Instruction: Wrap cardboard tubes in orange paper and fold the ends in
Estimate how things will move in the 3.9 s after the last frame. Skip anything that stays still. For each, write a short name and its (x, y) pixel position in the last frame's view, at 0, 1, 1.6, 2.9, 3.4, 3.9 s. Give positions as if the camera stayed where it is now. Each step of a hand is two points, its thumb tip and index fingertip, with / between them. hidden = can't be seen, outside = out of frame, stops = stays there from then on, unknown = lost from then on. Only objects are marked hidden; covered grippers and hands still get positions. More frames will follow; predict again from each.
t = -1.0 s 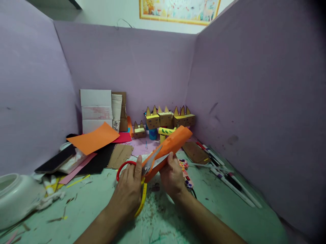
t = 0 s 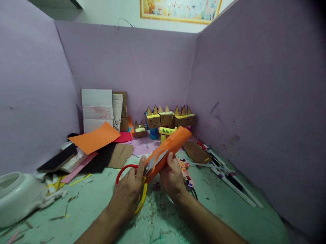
orange paper-wrapped tube: (167, 152) (165, 154) (164, 155) (178, 144) (158, 59) (143, 75)
red and yellow handled scissors: (143, 176) (142, 176) (140, 178) (132, 174) (104, 177) (104, 177)
left hand: (135, 181)/(143, 158) (141, 182)/(145, 160) (136, 182)/(143, 161) (129, 181)/(137, 165) unknown
right hand: (171, 151)/(164, 149) (167, 154)/(161, 153) (166, 154)/(160, 152) (183, 144)/(179, 142) (172, 52)/(155, 45) (154, 70)/(140, 64)

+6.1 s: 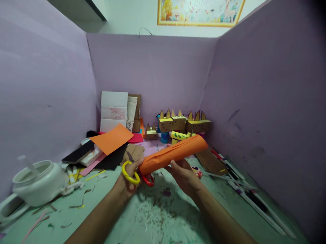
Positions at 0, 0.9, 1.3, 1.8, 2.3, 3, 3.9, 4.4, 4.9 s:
orange paper-wrapped tube: (173, 155) (200, 144) (196, 146) (195, 146) (196, 146) (195, 148) (189, 150) (186, 152) (185, 152)
red and yellow handled scissors: (137, 174) (151, 175) stops
left hand: (146, 156)/(148, 161) (146, 179)/(152, 164) (144, 179)/(151, 164) (142, 182)/(151, 166) (145, 181)/(152, 166) (142, 181)/(150, 165) stops
right hand: (172, 162)/(170, 154) (203, 142)/(195, 140) (198, 145)/(190, 142) (199, 146)/(189, 141) (197, 146)/(188, 143) (194, 149)/(189, 143) (191, 150)/(185, 145) (187, 153)/(182, 149) (186, 154)/(182, 151)

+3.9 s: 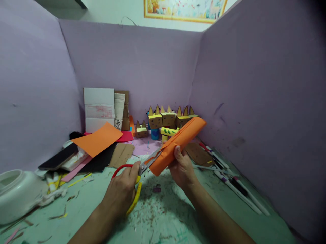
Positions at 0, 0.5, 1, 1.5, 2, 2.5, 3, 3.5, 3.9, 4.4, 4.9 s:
orange paper-wrapped tube: (177, 146) (173, 148) (172, 148) (171, 149) (170, 151) (167, 152) (169, 152) (168, 152) (160, 163) (155, 167) (156, 172)
red and yellow handled scissors: (138, 175) (138, 174) (137, 174) (139, 174) (139, 175) (137, 174) (139, 176) (131, 172) (100, 170) (96, 176) (96, 176)
thin orange paper strip: hidden hidden hidden hidden hidden (166, 132) (162, 138) (136, 144) (114, 150) stops
left hand: (131, 181)/(139, 163) (131, 179)/(138, 161) (131, 180)/(138, 161) (131, 179)/(139, 161) (131, 181)/(139, 163) (128, 179)/(138, 160) (132, 180)/(142, 164) (128, 175)/(133, 170) (100, 173)/(101, 170) (131, 163)/(130, 166) (164, 194)/(160, 180)
right hand: (178, 145)/(172, 141) (173, 149)/(169, 145) (173, 150)/(170, 146) (170, 152)/(168, 148) (168, 154)/(166, 148) (165, 156)/(164, 151) (165, 157)/(163, 152) (169, 152)/(164, 148) (166, 153)/(155, 152) (163, 155)/(155, 157) (152, 161)/(154, 158)

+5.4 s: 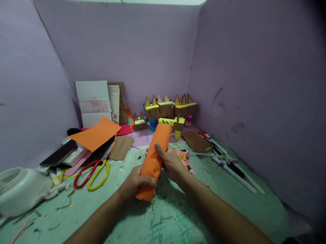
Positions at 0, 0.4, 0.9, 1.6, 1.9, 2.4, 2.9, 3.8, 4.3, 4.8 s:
orange paper-wrapped tube: (155, 161) (154, 157) (162, 150) (160, 153) (158, 156) (154, 154) (159, 161) (142, 170) (146, 179) (146, 178)
left hand: (155, 180)/(155, 175) (146, 170)/(154, 171) (144, 166)/(146, 160) (155, 176)/(150, 164) (152, 175)/(146, 152) (138, 169)/(140, 151) (138, 160)/(127, 139) (158, 186)/(152, 158) (143, 154)/(144, 152) (141, 154)/(141, 152)
right hand: (156, 144)/(154, 146) (152, 166)/(148, 157) (148, 163)/(147, 154) (162, 147)/(162, 142) (154, 151)/(157, 148) (163, 145)/(168, 133) (149, 164)/(150, 155) (140, 187)/(135, 154) (141, 177)/(137, 174) (148, 177)/(141, 171)

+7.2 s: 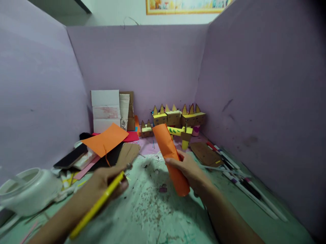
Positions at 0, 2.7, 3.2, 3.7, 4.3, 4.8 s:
orange paper-wrapped tube: (171, 159) (172, 148) (175, 155) (176, 155) (174, 155) (173, 155)
red and yellow handled scissors: hidden hidden hidden (143, 186) (145, 186) (138, 180)
right hand: (167, 159)/(165, 155) (173, 159)/(172, 143) (171, 159)/(171, 147) (173, 158)/(172, 151) (171, 161)/(168, 148) (171, 160)/(168, 150)

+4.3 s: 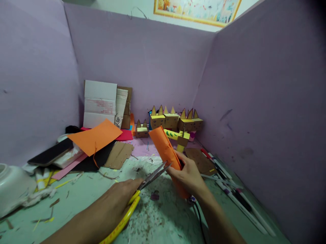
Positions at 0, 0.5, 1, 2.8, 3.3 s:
orange paper-wrapped tube: (170, 161) (170, 160) (172, 164) (168, 152) (166, 152)
red and yellow handled scissors: (137, 193) (130, 187) (123, 180) hidden hidden
right hand: (168, 166)/(165, 152) (167, 166)/(165, 154) (173, 160)/(169, 162) (170, 167)/(168, 146) (168, 167)/(167, 146)

